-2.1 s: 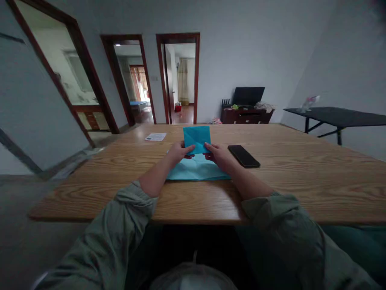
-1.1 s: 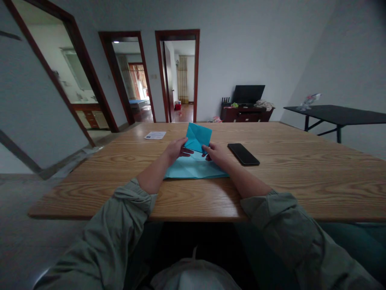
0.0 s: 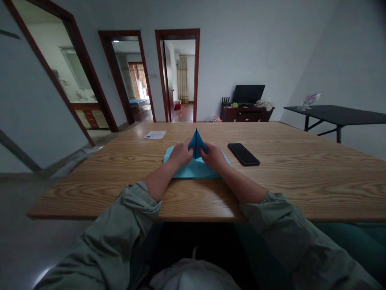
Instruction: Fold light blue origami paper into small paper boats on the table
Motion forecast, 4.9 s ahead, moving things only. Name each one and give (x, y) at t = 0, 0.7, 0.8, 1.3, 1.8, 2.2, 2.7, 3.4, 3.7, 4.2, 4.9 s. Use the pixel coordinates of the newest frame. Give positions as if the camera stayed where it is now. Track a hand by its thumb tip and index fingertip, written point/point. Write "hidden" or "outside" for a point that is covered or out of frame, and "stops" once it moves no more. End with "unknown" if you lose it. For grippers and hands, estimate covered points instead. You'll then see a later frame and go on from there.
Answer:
bright blue origami paper: (197, 144) (196, 144) (195, 143) (193, 147) (192, 146) (195, 146) (194, 143) (193, 142) (191, 141) stops
left hand: (194, 149)/(198, 143) (182, 145)/(186, 138) (182, 145)/(187, 138) (186, 142)/(184, 135) (191, 143)/(186, 137) (195, 145)/(193, 141) (190, 145)/(189, 147) (191, 141)/(190, 149) (187, 138)/(186, 146) (183, 135)/(185, 139) (181, 132)/(184, 135)
right hand: (200, 148)/(198, 149) (211, 144)/(210, 142) (211, 144)/(208, 140) (209, 148)/(207, 134) (212, 137)/(203, 140) (203, 143)/(203, 145) (200, 150)/(204, 158) (205, 150)/(202, 140) (205, 149)/(203, 145) (209, 147)/(205, 144) (206, 144)/(209, 139)

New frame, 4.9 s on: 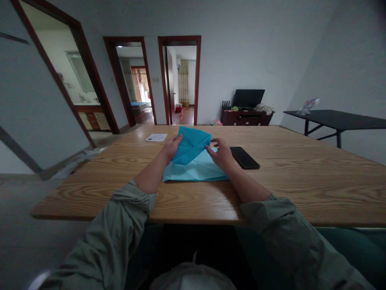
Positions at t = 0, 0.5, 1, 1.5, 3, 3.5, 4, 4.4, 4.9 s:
bright blue origami paper: (191, 143) (192, 146) (193, 147) (195, 147) (191, 142) (192, 141) (189, 139) (186, 141) (184, 135)
left hand: (183, 135)/(186, 137) (186, 138)/(189, 142) (187, 139)/(186, 146) (187, 140)/(187, 147) (181, 135)/(181, 141) (179, 133)/(182, 139) unknown
right hand: (207, 147)/(211, 142) (210, 147)/(215, 136) (208, 147)/(215, 135) (210, 146)/(212, 138) (191, 165)/(190, 158) (188, 169)/(188, 164) (191, 161)/(194, 159) (202, 155)/(203, 157) (198, 155)/(204, 144)

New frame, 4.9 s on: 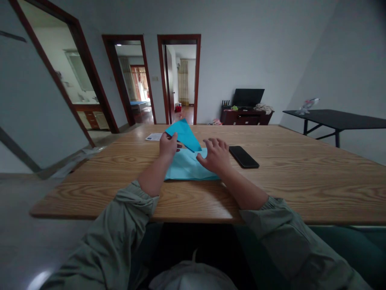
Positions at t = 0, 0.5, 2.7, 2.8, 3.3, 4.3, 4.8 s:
bright blue origami paper: (183, 135) (192, 145) (196, 143) (196, 143) (194, 137) (196, 145) (196, 145)
left hand: (177, 133)/(175, 135) (184, 137)/(180, 134) (182, 146)/(181, 140) (181, 145)/(180, 139) (176, 140)/(173, 135) (181, 148)/(178, 150) (181, 150)/(177, 150)
right hand: (198, 155)/(204, 144) (204, 149)/(203, 150) (210, 153)/(209, 142) (211, 152)/(210, 141) (212, 149)/(214, 139) (214, 149)/(213, 150) (211, 151)/(212, 155)

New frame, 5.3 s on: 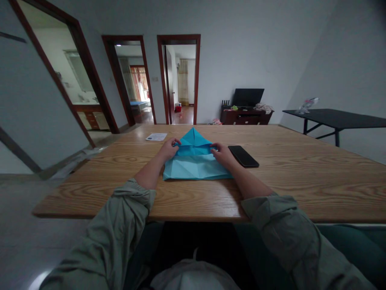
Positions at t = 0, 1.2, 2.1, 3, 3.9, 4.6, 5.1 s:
bright blue origami paper: (194, 143) (199, 140) (198, 152) (195, 153) stops
left hand: (177, 148)/(180, 144) (179, 145)/(179, 140) (180, 157)/(183, 154) (180, 162)/(180, 155) (190, 162)/(191, 156) unknown

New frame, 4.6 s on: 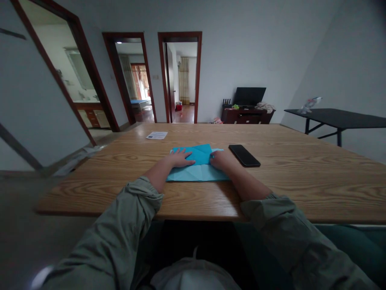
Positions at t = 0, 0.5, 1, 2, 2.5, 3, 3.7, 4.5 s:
right hand: (212, 159)/(211, 157) (195, 159)/(192, 153) unknown

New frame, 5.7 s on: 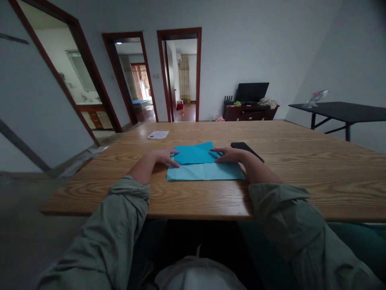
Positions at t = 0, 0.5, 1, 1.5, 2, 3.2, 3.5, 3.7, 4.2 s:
bright blue origami paper: (195, 154) (197, 153) (199, 150) (196, 139) (200, 144) (200, 162) stops
left hand: (178, 167)/(179, 152) (189, 166)/(190, 152) (188, 149)/(188, 149) (173, 129)/(174, 133) (174, 144)/(174, 145) (200, 154)/(198, 149) (200, 157)/(196, 151) (197, 156)/(191, 149) (186, 151)/(178, 146)
right hand: (216, 162)/(211, 150) (215, 162)/(211, 152) (213, 150)/(220, 139) (213, 149)/(214, 149) unknown

